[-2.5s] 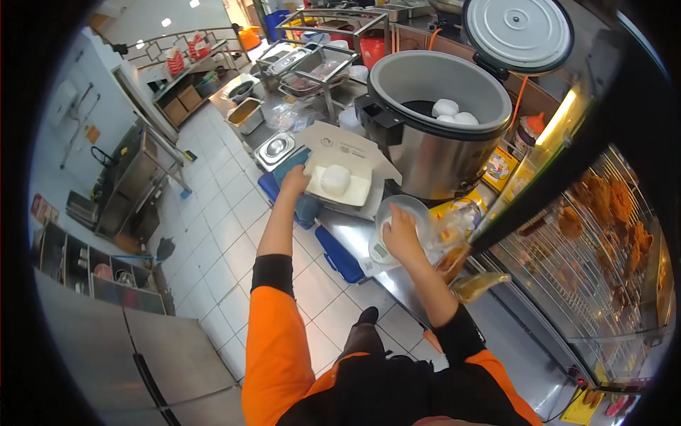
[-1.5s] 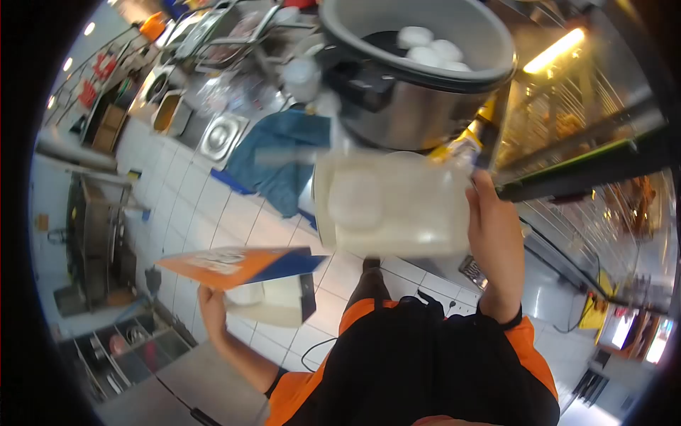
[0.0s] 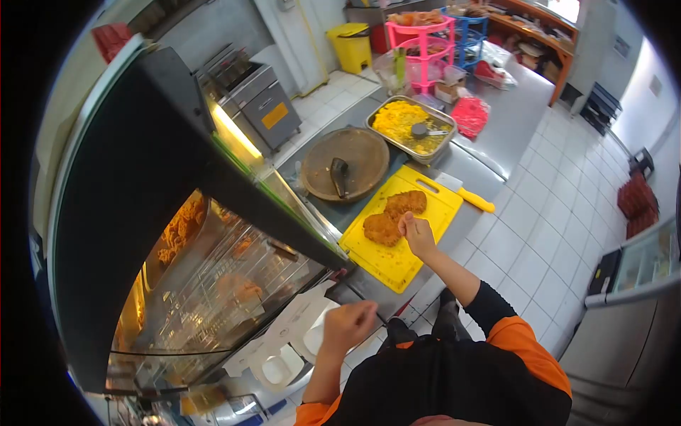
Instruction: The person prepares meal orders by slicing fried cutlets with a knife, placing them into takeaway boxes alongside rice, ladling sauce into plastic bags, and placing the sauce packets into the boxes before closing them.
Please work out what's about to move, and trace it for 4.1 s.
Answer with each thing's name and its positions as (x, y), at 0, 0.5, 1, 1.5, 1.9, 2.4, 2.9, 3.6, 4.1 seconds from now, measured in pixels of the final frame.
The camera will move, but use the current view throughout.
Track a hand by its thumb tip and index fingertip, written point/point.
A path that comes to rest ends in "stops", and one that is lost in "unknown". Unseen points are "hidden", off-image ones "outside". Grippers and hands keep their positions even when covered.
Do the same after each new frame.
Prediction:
clear plastic glove: hidden hidden hidden hidden hidden hidden hidden (150, 416) outside
left hand: (373, 309)/(371, 307) (401, 298)/(398, 296) (411, 346)/(411, 346) (394, 362)/(391, 365) (407, 376)/(408, 374) outside outside outside outside
right hand: (406, 213)/(404, 234) (314, 179)/(313, 181) (376, 140)/(378, 150) (425, 173)/(427, 188) (399, 314)/(396, 313) outside (164, 413)/(163, 412) (152, 415)/(149, 416) outside

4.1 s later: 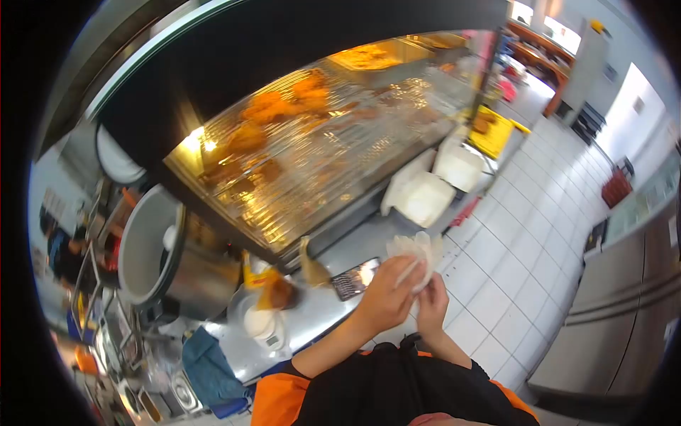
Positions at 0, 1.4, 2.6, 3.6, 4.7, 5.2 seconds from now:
round fried cutlet: (480, 126) (480, 126) (480, 126) (484, 122) (509, 125) (509, 125)
oblong fried cutlet: (486, 117) (486, 117) (486, 117) (483, 117) (481, 127) (490, 137)
clear plastic glove: (415, 258) (561, 154) hidden hidden hidden hidden
left hand: (410, 289)/(425, 265) (564, 167)/(569, 162) (521, 84)/(517, 77) (493, 126)/(480, 112) (491, 116)/(474, 111) (473, 115)/(463, 120)
right hand: (414, 288)/(420, 274) (570, 150)/(551, 142) (533, 92)/(521, 94) (495, 116)/(487, 105) (521, 119)/(517, 115) (527, 132)/(528, 133)

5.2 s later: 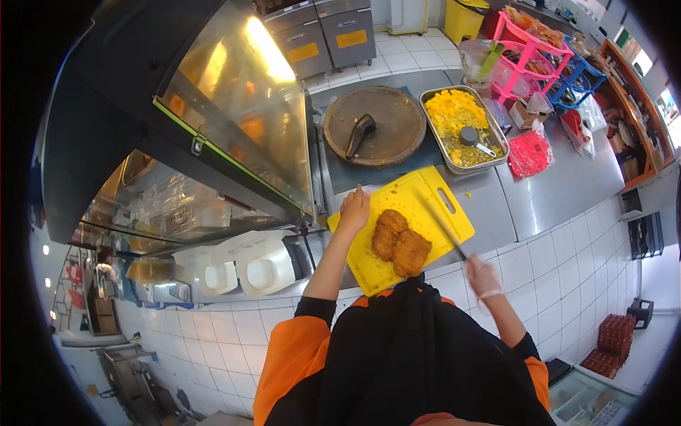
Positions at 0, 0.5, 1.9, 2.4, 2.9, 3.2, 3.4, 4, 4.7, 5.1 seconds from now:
yellow-handled knife: (452, 241) (416, 255) (416, 241) (413, 234) (418, 226) (415, 224) (415, 225) (421, 221) (414, 240) (402, 256)
left hand: (366, 191)/(359, 187) (384, 193)/(390, 186) (396, 182)/(400, 177) (395, 183)/(398, 182) (398, 183)/(403, 181) (393, 182)/(395, 180) (394, 184)/(396, 183) (400, 180)/(399, 181) (380, 169)/(383, 163) (375, 202)/(376, 190)
right hand: (466, 265)/(472, 265) (437, 270)/(436, 268) (434, 265)/(433, 253) (433, 251)/(433, 247) (441, 244)/(438, 235) (427, 259)/(435, 235) (430, 255)/(434, 234) (442, 235)/(440, 229) (436, 258)/(434, 251) (428, 277)/(422, 268)

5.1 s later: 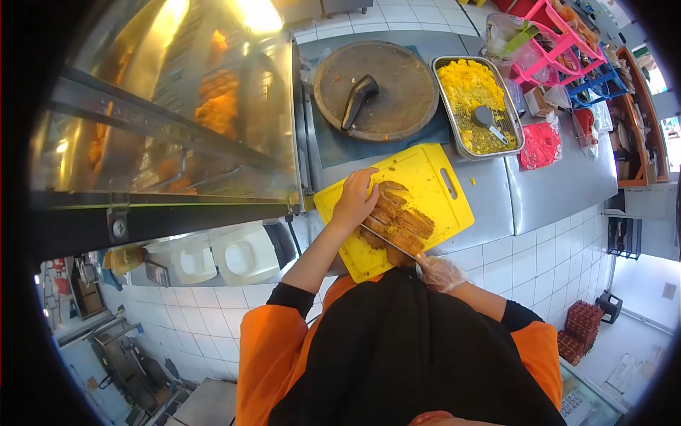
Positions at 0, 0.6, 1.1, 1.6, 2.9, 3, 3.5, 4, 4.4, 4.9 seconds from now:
round fried cutlet: (409, 236) (409, 236) (409, 236) (409, 236) (261, 249) stops
oblong fried cutlet: (384, 212) (384, 212) (384, 212) (384, 212) (384, 212) (384, 212) (377, 220) (366, 221) (369, 214) (300, 242)
yellow-handled knife: (400, 249) (398, 254) (397, 250) (438, 196) stops
left hand: (374, 186)/(376, 173) (375, 193)/(379, 178) (373, 186)/(374, 178) (321, 260)/(324, 254) (252, 344)/(247, 336) (239, 343)/(235, 335) (227, 329)/(224, 321) (259, 319)/(258, 310) (260, 324)/(258, 317) (251, 327)/(250, 322)
right hand: (424, 270)/(419, 259) (424, 276)/(418, 267) (410, 269)/(414, 261) (446, 228)/(463, 208) (241, 264)/(250, 231) (244, 273)/(249, 245) (351, 249)/(365, 195) (343, 259)/(351, 222) (350, 233)/(352, 217) (260, 292)/(255, 260)

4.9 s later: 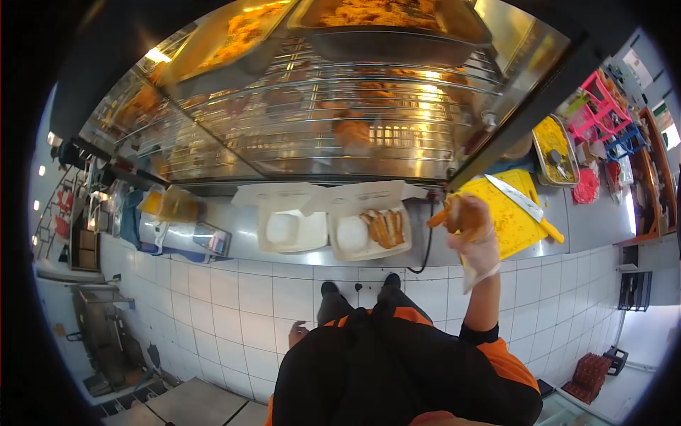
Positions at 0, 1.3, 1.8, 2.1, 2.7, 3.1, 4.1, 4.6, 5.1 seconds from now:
oblong fried cutlet: (455, 214) (305, 228) (305, 228) (305, 228) (305, 228) (305, 228) (305, 228) hidden hidden
clear plastic glove: hidden hidden hidden hidden hidden (359, 314) (155, 347) (130, 345) (111, 266)
left hand: (305, 328)/(304, 322) (244, 233)/(240, 222) (163, 243)/(153, 238) (159, 241)/(157, 242) (285, 344)/(298, 331) (339, 352)/(349, 327) (159, 328)/(150, 317) (138, 348)/(133, 340) (119, 295)/(122, 294)
right hand: (447, 238)/(463, 201) (470, 225)/(470, 218) (333, 236)/(339, 224) (311, 239)/(314, 238) (395, 273)/(425, 221) (410, 283)/(440, 261) (193, 310)/(201, 314) (123, 332)/(122, 328) (106, 254)/(105, 249)

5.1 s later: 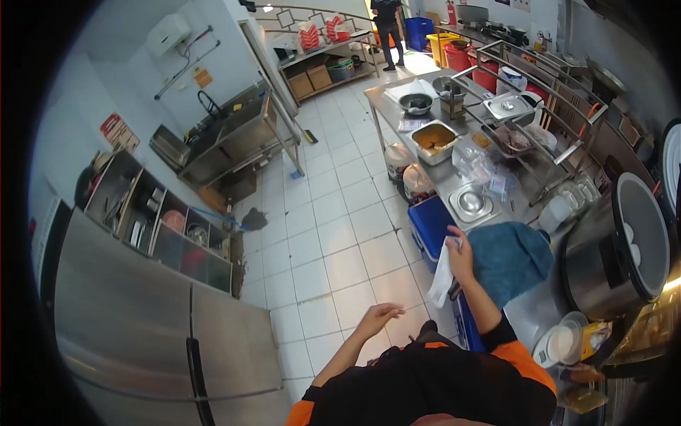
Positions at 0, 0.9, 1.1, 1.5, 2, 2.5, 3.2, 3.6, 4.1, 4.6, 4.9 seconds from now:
clear plastic glove: (443, 275) (416, 155) (416, 155) hidden hidden hidden hidden hidden hidden hidden hidden
black ladle: hidden (447, 130) (447, 130) (447, 130) (447, 130) (447, 130) (447, 130) (447, 130) (447, 130) (430, 127) (426, 138)
small clear plastic bag: hidden hidden hidden (473, 143) (473, 132) (429, 106) (408, 102) (404, 109) (412, 99) (412, 100) (412, 105)
left hand: (397, 310)/(400, 311) (337, 216)/(340, 220) (367, 170)/(367, 174) (364, 189)/(365, 195) (403, 106)/(401, 108) (418, 108)/(418, 111) (406, 105)/(419, 87) (409, 112)/(418, 105) (409, 105)/(421, 98) (409, 108)/(420, 96) (409, 112)/(421, 101)
right hand: (448, 240)/(450, 229) (445, 158)/(459, 145) (448, 155)/(457, 141) (468, 146)/(472, 147) (473, 132)/(473, 137) (417, 110)/(419, 111) (414, 105)/(417, 101) (390, 107)/(404, 107) (448, 113)/(455, 113) (428, 128)/(431, 129) (432, 137)/(432, 142)

